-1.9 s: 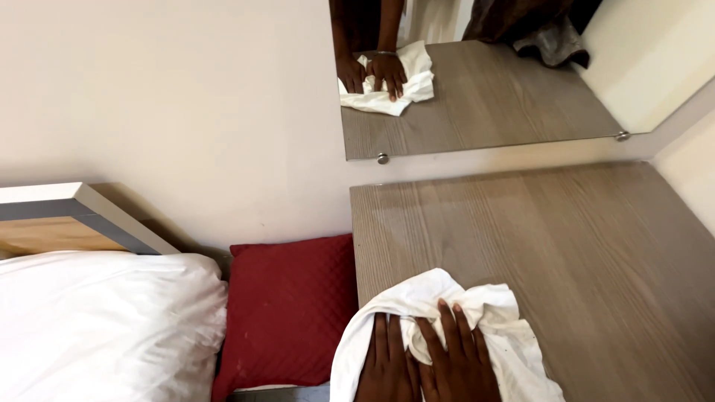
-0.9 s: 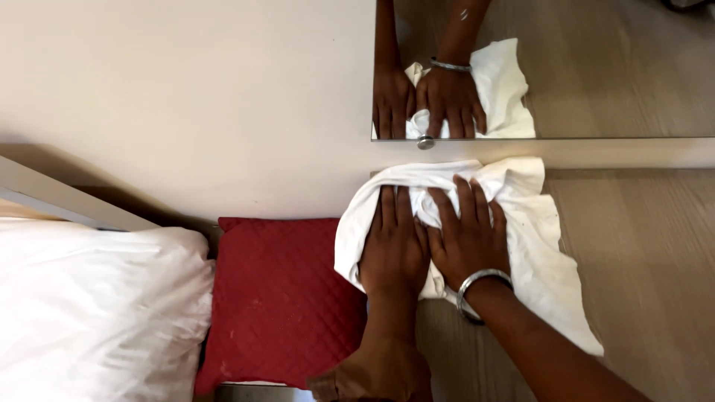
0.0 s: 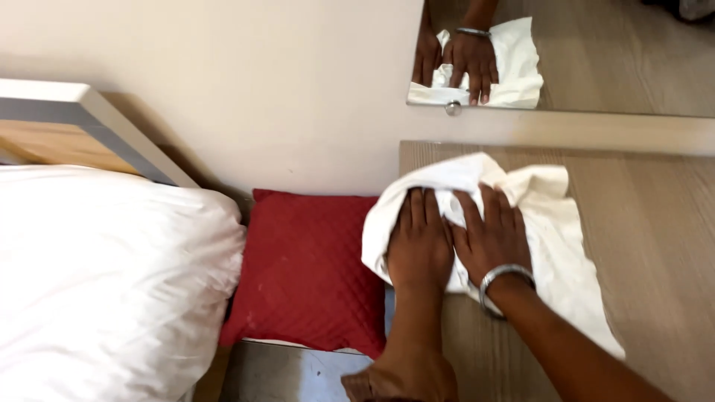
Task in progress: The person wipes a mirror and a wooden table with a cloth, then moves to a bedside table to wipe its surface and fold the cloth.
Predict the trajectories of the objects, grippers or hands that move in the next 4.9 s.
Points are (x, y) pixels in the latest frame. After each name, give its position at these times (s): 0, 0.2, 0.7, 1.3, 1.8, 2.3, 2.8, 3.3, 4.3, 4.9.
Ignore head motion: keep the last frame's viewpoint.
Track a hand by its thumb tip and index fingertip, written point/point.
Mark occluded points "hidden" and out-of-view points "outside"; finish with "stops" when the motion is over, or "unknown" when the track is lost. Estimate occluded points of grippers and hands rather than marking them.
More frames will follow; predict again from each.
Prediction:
white cloth: (483, 234) (486, 278) (530, 367) (567, 299) (570, 216) (579, 259) (584, 398) outside (552, 255) (534, 196)
left hand: (443, 217)/(426, 189) (444, 259)/(426, 226) (485, 349)/(461, 301) (525, 278)/(503, 239) (531, 198)/(507, 166) (536, 243)/(516, 206) (533, 374)/(509, 323) outside/(493, 384) (504, 240)/(480, 206) (492, 174)/(473, 147)
right hand: (454, 225)/(459, 189) (456, 264)/(463, 226) (496, 356)/(507, 307) (536, 286)/(550, 245) (540, 205)/(546, 171) (549, 249)/(558, 211) (546, 378)/(557, 331) outside/(543, 396) (514, 247)/(520, 210) (497, 177)/(502, 145)

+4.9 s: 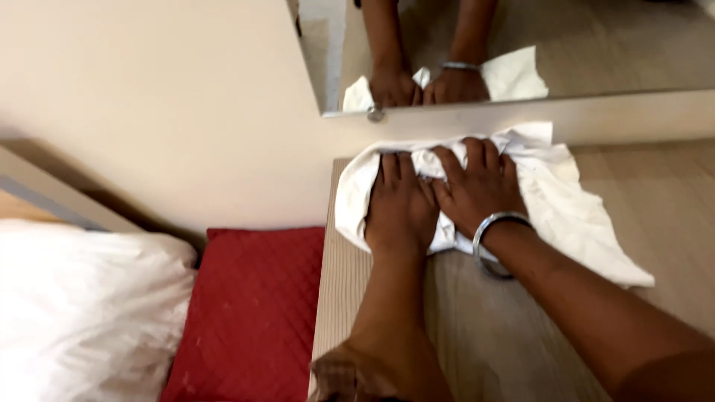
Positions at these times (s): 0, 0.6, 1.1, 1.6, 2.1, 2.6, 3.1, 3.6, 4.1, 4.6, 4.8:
white cloth: (475, 195) (481, 295) outside outside outside outside outside outside outside outside outside
left hand: (422, 174)/(401, 147) (421, 284)/(396, 242) outside outside outside/(666, 318) (686, 246)/(659, 197) (682, 205)/(662, 161) (691, 245)/(668, 198) outside outside outside
right hand: (432, 178)/(435, 143) (440, 285)/(445, 241) outside outside (713, 398)/outside (691, 254)/(710, 211) (688, 212)/(707, 171) (705, 255)/outside outside outside outside

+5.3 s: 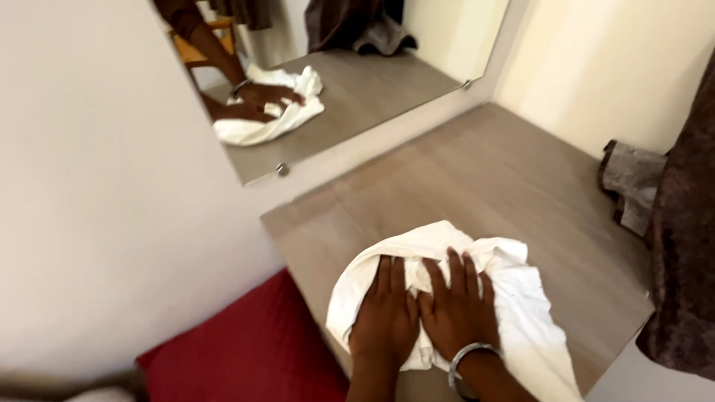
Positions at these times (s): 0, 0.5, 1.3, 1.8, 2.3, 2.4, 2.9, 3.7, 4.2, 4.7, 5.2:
white cloth: (447, 301) (425, 242) (436, 288) (499, 227) (532, 169) (534, 166) (542, 171) (455, 321) (490, 313) (557, 245) (548, 214)
left hand: (412, 296)/(396, 260) (402, 232)/(393, 204) (410, 277)/(409, 244) (481, 210)/(482, 184) (523, 152)/(523, 131) (527, 145)/(527, 126) (527, 155)/(526, 133) (428, 298)/(435, 265) (457, 284)/(463, 253) (525, 216)/(530, 191) (527, 198)/(530, 175)
right hand: (424, 296)/(431, 258) (410, 234)/(421, 205) (430, 266)/(450, 243) (490, 212)/(512, 194) (532, 155)/(550, 141) (535, 149)/(554, 135) (537, 158)/(557, 143) (432, 312)/(463, 289) (465, 294)/(496, 274) (536, 221)/(564, 207) (530, 206)/(553, 192)

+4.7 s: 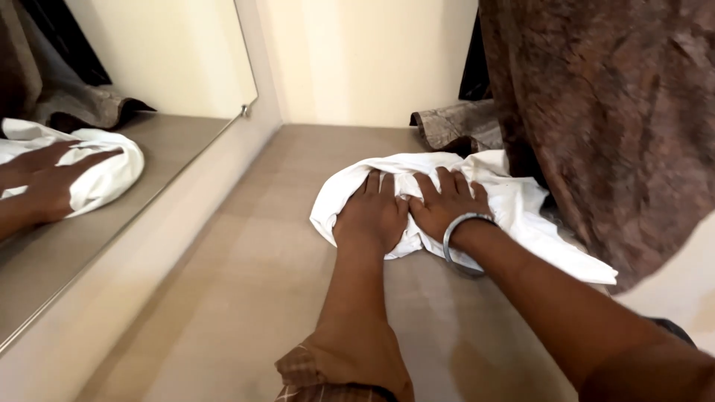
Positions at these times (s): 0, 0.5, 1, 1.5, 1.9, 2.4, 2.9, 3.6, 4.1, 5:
white cloth: (441, 207) (410, 185) (439, 349) outside outside outside outside (307, 283) outside outside
left hand: (399, 198)/(383, 172) (386, 181)/(370, 159) (389, 352)/(363, 298) outside outside outside outside/(248, 360) (251, 282)/(241, 250) outside/(243, 369) outside
right hand: (409, 196)/(418, 170) (390, 187)/(397, 165) (396, 346)/(402, 288) outside outside outside outside/(293, 366) (263, 291)/(267, 244) outside/(294, 368) outside

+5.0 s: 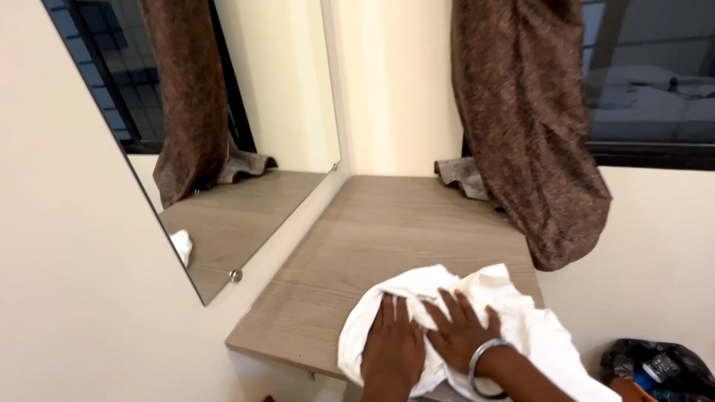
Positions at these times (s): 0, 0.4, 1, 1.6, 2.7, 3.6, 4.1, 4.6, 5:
white cloth: (458, 329) (464, 293) (459, 227) (453, 211) (445, 328) (433, 316) (448, 324) (462, 367) (445, 372)
left hand: (417, 325)/(399, 298) (422, 284)/(407, 264) (422, 221)/(411, 209) (417, 206)/(407, 193) unknown
right hand: (426, 333)/(421, 300) (432, 296)/(433, 273) (431, 232)/(432, 214) (427, 217)/(429, 199) (422, 351)/(424, 317) (420, 331)/(423, 303) (421, 325)/(423, 295) (431, 366)/(431, 331) (423, 381)/(424, 345)

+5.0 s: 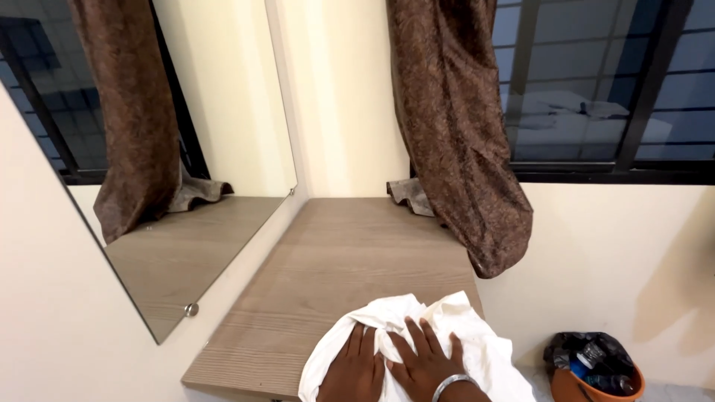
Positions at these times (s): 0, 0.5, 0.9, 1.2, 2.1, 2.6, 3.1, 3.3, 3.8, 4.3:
white cloth: (411, 352) (414, 299) (415, 263) (413, 269) (390, 322) (367, 262) outside outside outside outside
left hand: (382, 358)/(371, 327) (378, 295)/(370, 276) (377, 259)/(367, 243) (378, 261)/(370, 246) (358, 334)/(342, 311) (349, 301)/(339, 287) outside outside outside outside
right hand: (391, 363)/(390, 328) (382, 297)/(383, 270) (387, 264)/(388, 247) (389, 267)/(390, 249) (370, 331)/(365, 303) (348, 288)/(341, 264) outside outside outside outside

